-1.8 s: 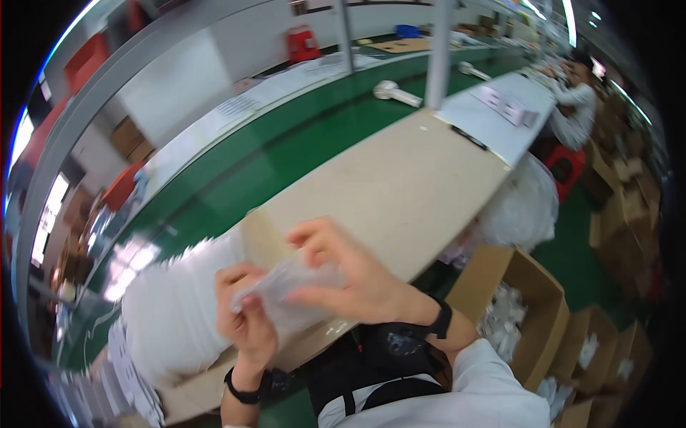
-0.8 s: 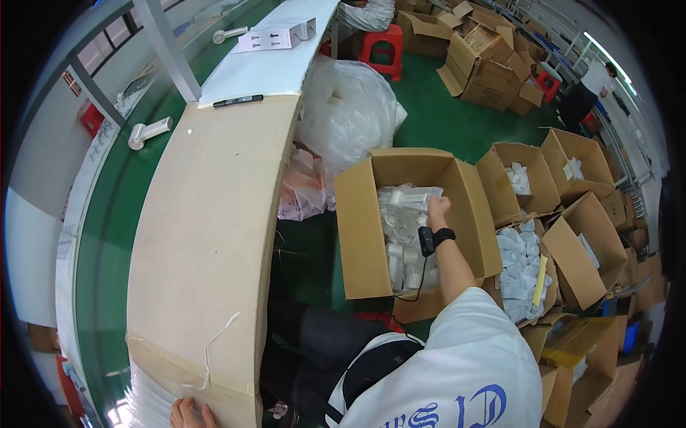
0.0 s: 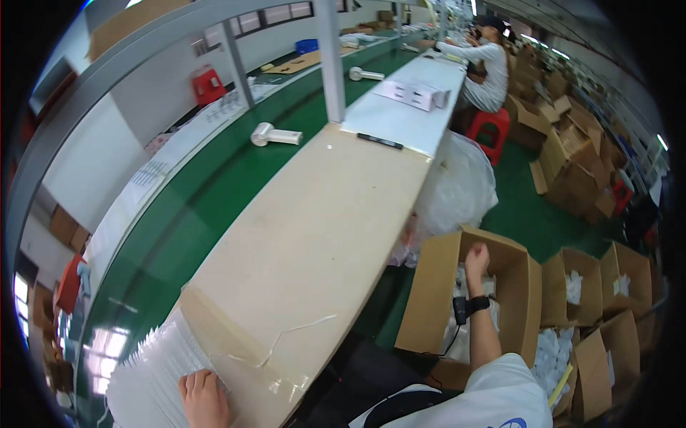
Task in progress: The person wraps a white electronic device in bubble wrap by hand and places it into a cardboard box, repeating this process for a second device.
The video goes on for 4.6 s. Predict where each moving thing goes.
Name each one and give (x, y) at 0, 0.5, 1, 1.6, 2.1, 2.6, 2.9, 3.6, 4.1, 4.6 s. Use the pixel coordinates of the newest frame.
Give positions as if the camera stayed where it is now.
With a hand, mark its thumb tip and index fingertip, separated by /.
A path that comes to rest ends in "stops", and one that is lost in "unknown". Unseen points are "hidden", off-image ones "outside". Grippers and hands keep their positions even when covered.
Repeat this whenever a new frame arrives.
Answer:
white handheld fan: (275, 136) (275, 136) (261, 146) (244, 195) (316, 313) (295, 356) (287, 347) stops
bubble wrap pouch: hidden hidden (158, 349) (172, 364) (187, 371) (188, 375) (186, 380) (193, 376) stops
left hand: (224, 390)/(215, 376) (195, 392)/(191, 383) (184, 396)/(179, 387) (198, 405)/(192, 395) (207, 403)/(204, 400) (209, 402)/(205, 394) (210, 404)/(205, 393) (212, 400)/(207, 387) (216, 403)/(204, 389) (211, 399)/(204, 387)
right hand: (472, 252)/(473, 251) (270, 171)/(273, 155) (242, 169)/(249, 152) (213, 245)/(218, 226) (299, 371)/(292, 345) (283, 407)/(266, 384) (277, 397)/(262, 377) (276, 402)/(266, 381) (273, 401)/(267, 380) (277, 397)/(267, 380)

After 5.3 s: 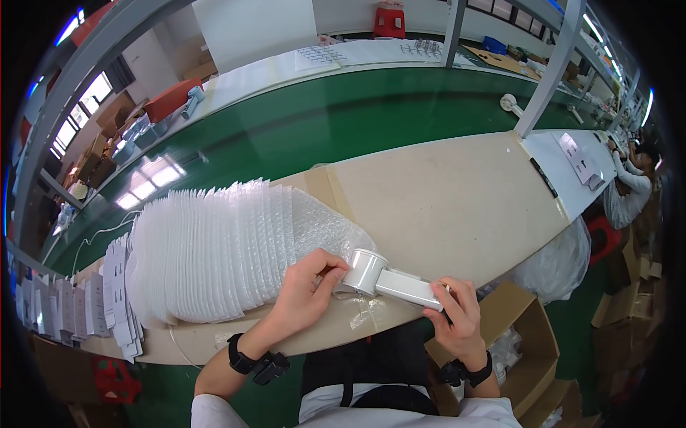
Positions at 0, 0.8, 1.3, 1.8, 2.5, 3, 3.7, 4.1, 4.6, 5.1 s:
white handheld fan: (390, 281) (393, 280) (392, 286) (400, 286) (440, 308) (437, 303) (432, 291) (415, 271) (400, 269) (424, 247)
bubble wrap pouch: (327, 233) (332, 228) (342, 228) (347, 235) (387, 263) (385, 253) (400, 252) (385, 252) (378, 245) (423, 252)
left hand: (338, 274)/(342, 265) (353, 296)/(364, 244) (347, 293)/(376, 253) (346, 283)/(375, 250) (386, 305)/(420, 284) (378, 299)/(396, 268) (389, 298)/(394, 275) (399, 304)/(409, 298) (363, 263)/(364, 259) (371, 229)/(368, 215)
right hand: (422, 311)/(434, 284) (424, 308)/(433, 280) (416, 319)/(422, 286) (432, 317)/(435, 282) (467, 331)/(477, 304) (468, 333)/(483, 306) (450, 328)/(470, 302) (435, 305)/(454, 281) (425, 296)/(426, 259) (448, 246)/(452, 223)

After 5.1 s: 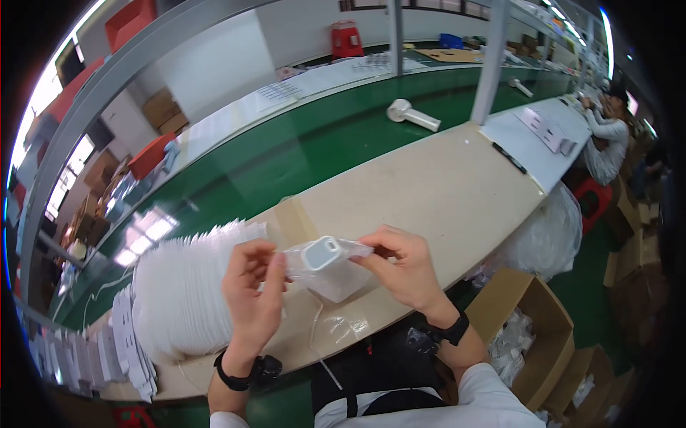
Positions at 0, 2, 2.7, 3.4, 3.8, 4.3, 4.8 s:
white handheld fan: (413, 114) (413, 114) (413, 114) (413, 114) (301, 138) (301, 152) (409, 216)
bubble wrap pouch: hidden hidden hidden (239, 255) (239, 255) (226, 245) (297, 262)
left hand: (277, 260)/(272, 250) (331, 325)/(338, 316) (285, 290)/(285, 280) (247, 292)/(244, 276) (243, 300)/(240, 287) (224, 292)/(219, 279) (317, 313)/(310, 294)
right hand: (354, 259)/(352, 239) (554, 268)/(555, 264) (298, 284)/(299, 282) (329, 161)/(329, 144) (331, 156)/(339, 140) (337, 175)/(349, 155) (432, 250)/(438, 236)

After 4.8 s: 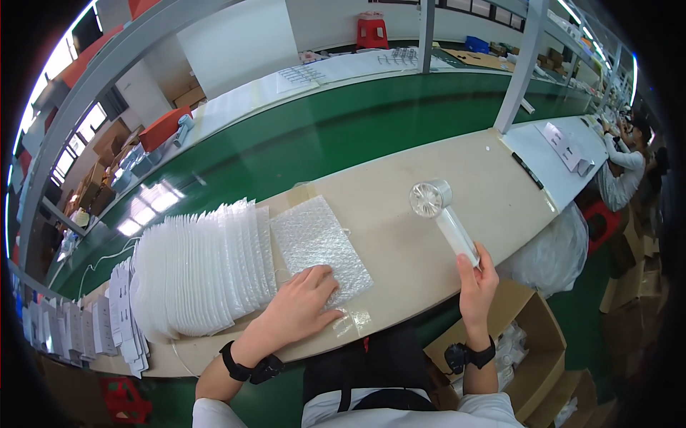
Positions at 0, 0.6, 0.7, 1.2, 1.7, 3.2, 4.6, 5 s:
white handheld fan: (445, 219) (422, 272) (425, 273) (383, 311) (392, 285) (365, 281) (331, 281) (328, 280)
bubble wrap pouch: (320, 249) (330, 245) (329, 246) (327, 240) (312, 261) (306, 252) (338, 289) (323, 289)
left hand: (337, 305)/(333, 285) (339, 292)/(338, 290) (339, 291)/(337, 290) (341, 282)/(339, 278) (342, 282)/(342, 280) (323, 284)/(334, 257) (314, 303)/(301, 281) (289, 286)/(284, 272)
right hand: (462, 257)/(467, 244) (461, 302)/(464, 280) (463, 301)/(464, 278) (428, 329)/(435, 298) (418, 316)/(433, 287) (385, 311)/(399, 284) (349, 278)/(359, 275) (343, 282)/(358, 281)

